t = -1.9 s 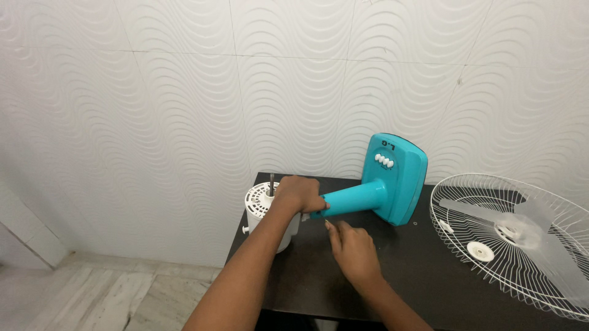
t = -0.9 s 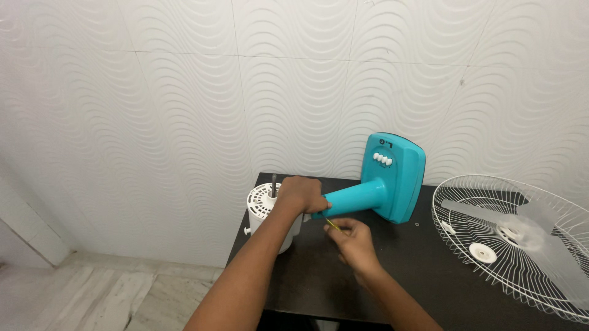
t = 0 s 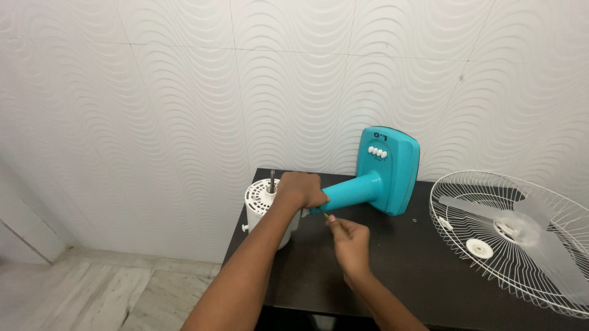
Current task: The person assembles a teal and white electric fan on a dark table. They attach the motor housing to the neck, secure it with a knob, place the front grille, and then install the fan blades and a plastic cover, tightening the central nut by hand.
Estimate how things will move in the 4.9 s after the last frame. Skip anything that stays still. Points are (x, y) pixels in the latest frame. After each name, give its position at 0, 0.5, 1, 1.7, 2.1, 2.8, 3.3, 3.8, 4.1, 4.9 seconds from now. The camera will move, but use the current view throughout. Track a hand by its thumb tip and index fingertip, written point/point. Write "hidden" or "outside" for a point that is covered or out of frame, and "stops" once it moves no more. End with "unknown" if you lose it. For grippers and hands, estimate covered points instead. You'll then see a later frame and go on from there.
yellow screwdriver: (329, 218) (339, 230) (328, 218) (329, 220) (329, 226) (386, 249) stops
left hand: (327, 201)/(311, 199) (328, 203)/(312, 201) (332, 198)/(315, 195) (334, 197)/(317, 197) (333, 198)/(315, 196) (331, 184)/(324, 164) (291, 224)/(236, 186) (292, 231)/(246, 193) (289, 230)/(245, 195) (288, 225)/(246, 194)
right hand: (331, 216)/(326, 224) (327, 223)/(330, 223) (327, 225)/(331, 219) (332, 217)/(325, 225) (334, 218)/(324, 226) (380, 249)/(387, 242) (404, 234)/(409, 227) (448, 225)/(443, 213) (441, 226)/(439, 220) (435, 192)/(445, 201)

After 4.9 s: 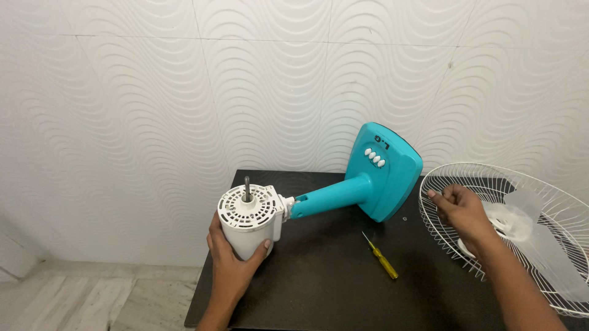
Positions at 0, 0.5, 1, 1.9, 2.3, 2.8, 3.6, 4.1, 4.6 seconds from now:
teal fan stand with white motor housing: (333, 196) (336, 196) (339, 210) (345, 216) (340, 225) stops
small white wing knob with bolt: hidden hidden hidden hidden (334, 209) (318, 212) (309, 213) stops
left hand: (269, 241)/(219, 209) (277, 248)/(226, 209) (258, 248)/(229, 212) (301, 235)/(306, 204) (311, 209)/(312, 194) (314, 218)/(309, 210) (305, 214)/(305, 205) (290, 226)/(312, 223) (289, 214)/(306, 208)
right hand: (429, 193)/(440, 202) (401, 177)/(413, 177) (411, 242)/(426, 227) (407, 314)/(390, 290) (331, 216)/(333, 193) (318, 216)/(319, 203) (317, 212)/(321, 211) (326, 190)/(319, 193) (323, 192)/(326, 212)

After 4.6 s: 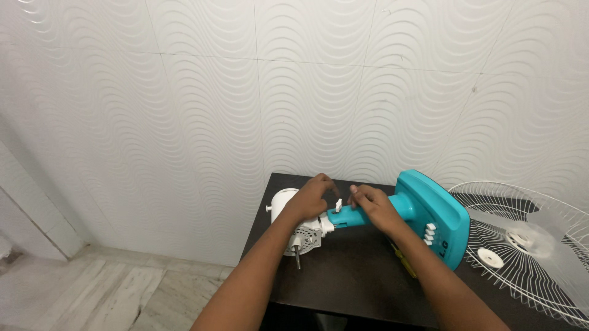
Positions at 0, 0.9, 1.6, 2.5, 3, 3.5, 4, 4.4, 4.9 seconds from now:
left hand: (321, 204)/(336, 200) (326, 200)/(328, 206) (324, 215)/(346, 209) (325, 214)/(340, 205) (327, 217)/(344, 211) (323, 210)/(337, 202) (324, 214)/(340, 212) (322, 209)/(338, 201) (322, 213)/(334, 213)
right hand: (352, 188)/(353, 206) (352, 187)/(350, 202) (347, 189)/(346, 203) (353, 182)/(348, 206) (346, 188)/(340, 202) (351, 183)/(343, 205) (349, 183)/(342, 197) (348, 185)/(344, 209) (347, 185)/(345, 199)

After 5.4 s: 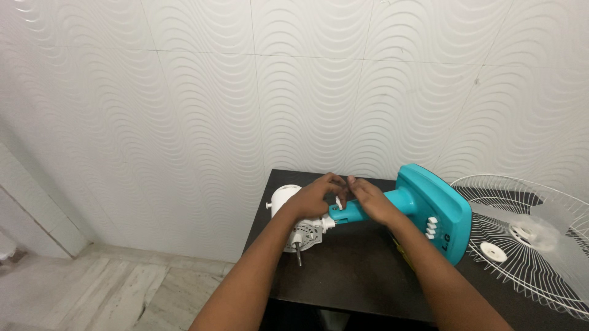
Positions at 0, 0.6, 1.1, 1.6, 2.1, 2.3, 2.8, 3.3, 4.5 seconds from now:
left hand: (323, 210)/(344, 208) (326, 201)/(334, 200) (319, 196)/(328, 191) (323, 205)/(340, 196) (318, 199)/(334, 189) (320, 198)/(330, 197) (318, 194)/(328, 190) stops
right hand: (351, 178)/(345, 193) (348, 180)/(347, 201) (350, 178)/(349, 195) (352, 175)/(346, 189) (349, 178)/(348, 196) (347, 178)/(347, 200) (350, 176)/(352, 198) (346, 180)/(346, 196) (341, 187)/(340, 195)

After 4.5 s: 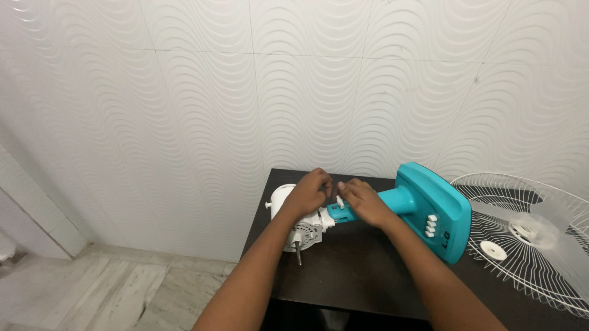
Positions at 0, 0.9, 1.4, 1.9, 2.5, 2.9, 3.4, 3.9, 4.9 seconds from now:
left hand: (321, 194)/(326, 194) (333, 195)/(334, 180) (330, 193)/(334, 180) (325, 190)/(332, 175) (325, 189)/(332, 174) (324, 188)/(332, 172) (324, 187)/(332, 172) (323, 191)/(328, 193) (331, 202)/(336, 208)
right hand: (341, 186)/(339, 195) (341, 199)/(343, 194) (338, 210)/(356, 210) (335, 204)/(346, 204) (335, 201)/(351, 210) (335, 206)/(345, 198) (335, 191)/(345, 198) (345, 180)/(360, 202) (356, 177)/(344, 187)

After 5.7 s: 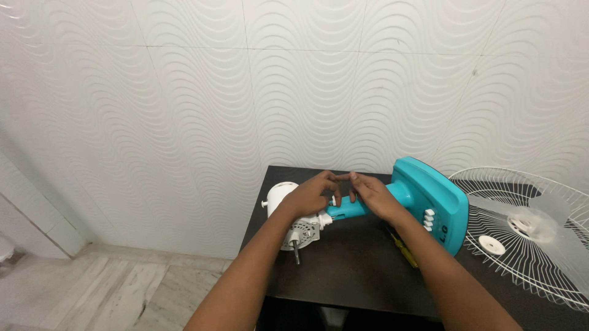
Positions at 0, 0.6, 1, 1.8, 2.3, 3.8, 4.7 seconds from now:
left hand: (325, 204)/(337, 204) (327, 195)/(332, 194) (323, 205)/(339, 202) (316, 188)/(328, 181) (316, 188)/(327, 180) (316, 189)/(328, 180) (338, 229)/(340, 170)
right hand: (353, 174)/(339, 181) (346, 180)/(341, 204) (352, 175)/(342, 188) (348, 176)/(345, 195) (340, 193)/(347, 199) (346, 181)/(348, 198) (340, 198)/(337, 194)

